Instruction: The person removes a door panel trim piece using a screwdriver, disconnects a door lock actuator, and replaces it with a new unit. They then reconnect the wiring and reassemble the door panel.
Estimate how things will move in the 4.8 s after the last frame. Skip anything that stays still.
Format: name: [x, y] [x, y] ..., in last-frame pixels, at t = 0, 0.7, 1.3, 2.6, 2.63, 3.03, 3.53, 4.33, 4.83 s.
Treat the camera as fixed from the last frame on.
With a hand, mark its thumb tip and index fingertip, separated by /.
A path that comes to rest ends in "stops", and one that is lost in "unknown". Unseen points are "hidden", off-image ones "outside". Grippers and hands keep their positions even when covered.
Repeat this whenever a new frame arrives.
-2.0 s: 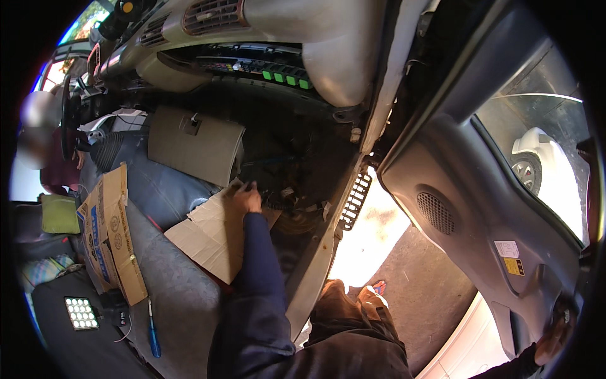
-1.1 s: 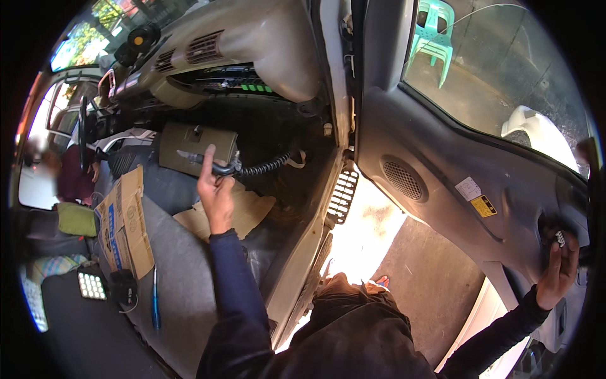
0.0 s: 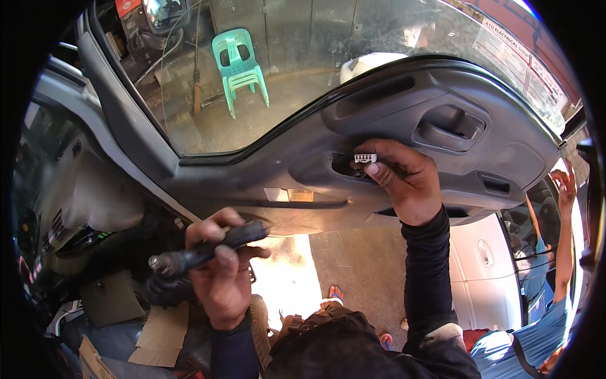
black test light probe with coiled cord: [206, 251] [220, 238] [48, 324] hidden hidden [85, 362] hidden [157, 316] [149, 309]
left hand: [216, 253]/[214, 225] [219, 235]/[229, 222] unknown
right hand: [368, 168]/[362, 149] [387, 179]/[403, 155] [219, 290]/[217, 272] [207, 276]/[193, 293] [210, 270]/[191, 285] [190, 338]/[194, 339] [199, 349]/[195, 345] [184, 309]/[172, 287] [189, 269]/[190, 264]

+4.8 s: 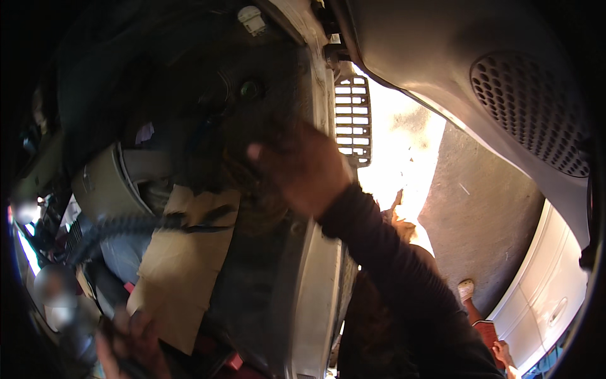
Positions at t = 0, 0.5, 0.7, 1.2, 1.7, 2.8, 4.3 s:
black test light probe with coiled cord: [118, 346] [151, 190] [150, 187] [154, 176] [169, 177] [166, 177] hidden
left hand: [90, 327]/[103, 300] [122, 353]/[143, 340] [123, 353]/[147, 346] [117, 351]/[143, 353] [109, 348]/[146, 370] [125, 354]/[155, 353] unknown
right hand: [254, 146]/[261, 127] [221, 49]/[236, 37] [212, 47]/[224, 34] [210, 40]/[219, 29] [214, 44]/[223, 35] [216, 43]/[223, 37] unknown

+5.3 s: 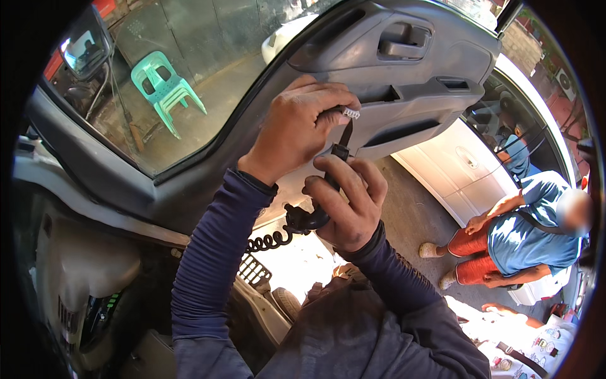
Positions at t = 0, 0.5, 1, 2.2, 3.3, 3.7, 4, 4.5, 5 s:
black test light probe with coiled cord: [324, 194] [332, 193] [336, 194] [342, 194] [349, 196] [350, 196] [351, 195] [354, 198] [357, 197]
right hand: [314, 197]/[311, 184] [319, 183]/[319, 172] [317, 182]/[321, 171] [329, 184]/[329, 171] [335, 184]/[336, 174] [337, 185]/[336, 174] [337, 184]/[337, 174] stops

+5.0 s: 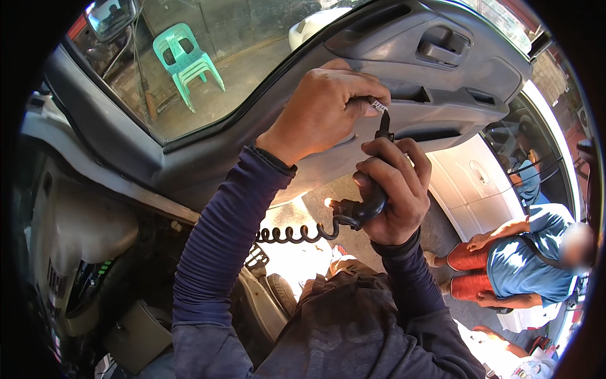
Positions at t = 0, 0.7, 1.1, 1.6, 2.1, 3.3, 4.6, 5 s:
black test light probe with coiled cord: [376, 193] [373, 192] [344, 222] [273, 247] [269, 273] [194, 266] [191, 289] [191, 289]
white wiring connector: [380, 106] [378, 107] [374, 102] [369, 95] stops
left hand: [373, 111]/[383, 99] [373, 111]/[383, 99] [368, 111]/[377, 93] outside/[413, 365] outside outside outside outside
right hand: [357, 176]/[364, 167] [355, 176]/[365, 167] [346, 213]/[335, 202] [282, 246]/[283, 240] [280, 264]/[279, 256] [194, 269]/[188, 256] [218, 260]/[216, 255] [302, 253]/[305, 251]

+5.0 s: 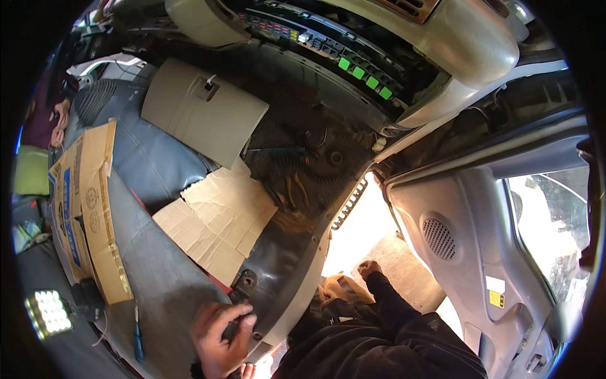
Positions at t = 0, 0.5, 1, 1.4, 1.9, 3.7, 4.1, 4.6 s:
left hand: [253, 316]/[246, 309] [252, 314]/[243, 303] [329, 279]/[324, 261] [445, 297]/[452, 281] [514, 341]/[526, 334] [463, 307]/[477, 281] [230, 321]/[212, 298] [97, 356]/[93, 353]
right hand: [357, 265]/[358, 265] [365, 260]/[365, 260] [376, 277]/[374, 276] [377, 292]/[375, 290] [371, 304]/[370, 303] [381, 296]/[380, 296] [356, 226]/[353, 225] [219, 220]/[213, 214]

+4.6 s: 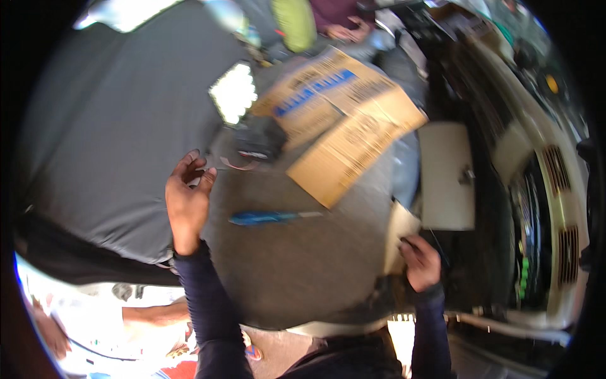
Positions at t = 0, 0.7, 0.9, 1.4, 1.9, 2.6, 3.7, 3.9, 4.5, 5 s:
thin red and white wire: [237, 167] [277, 192] [300, 203] [363, 218] [377, 219] [403, 219] [401, 215] [398, 216] stops
yellow-handled pliers: hidden [428, 272] [428, 272] [431, 285] [430, 304] [413, 308] [422, 288] stops
left hand: [205, 163]/[200, 154] [265, 216]/[270, 211] [300, 246]/[310, 236] [388, 274]/[393, 265] [409, 280]/[416, 272] [405, 284]/[406, 280] [399, 282]/[405, 278] [395, 284]/[404, 277] [395, 287]/[397, 280] [399, 288]/[396, 281]
right hand: [403, 245]/[403, 237] [400, 227]/[403, 219] [410, 272]/[425, 265] [419, 285]/[422, 280] [405, 310]/[414, 302] [387, 314]/[395, 308] [455, 290]/[471, 294] [466, 285]/[476, 296] [479, 282]/[474, 281] [456, 256]/[462, 260]

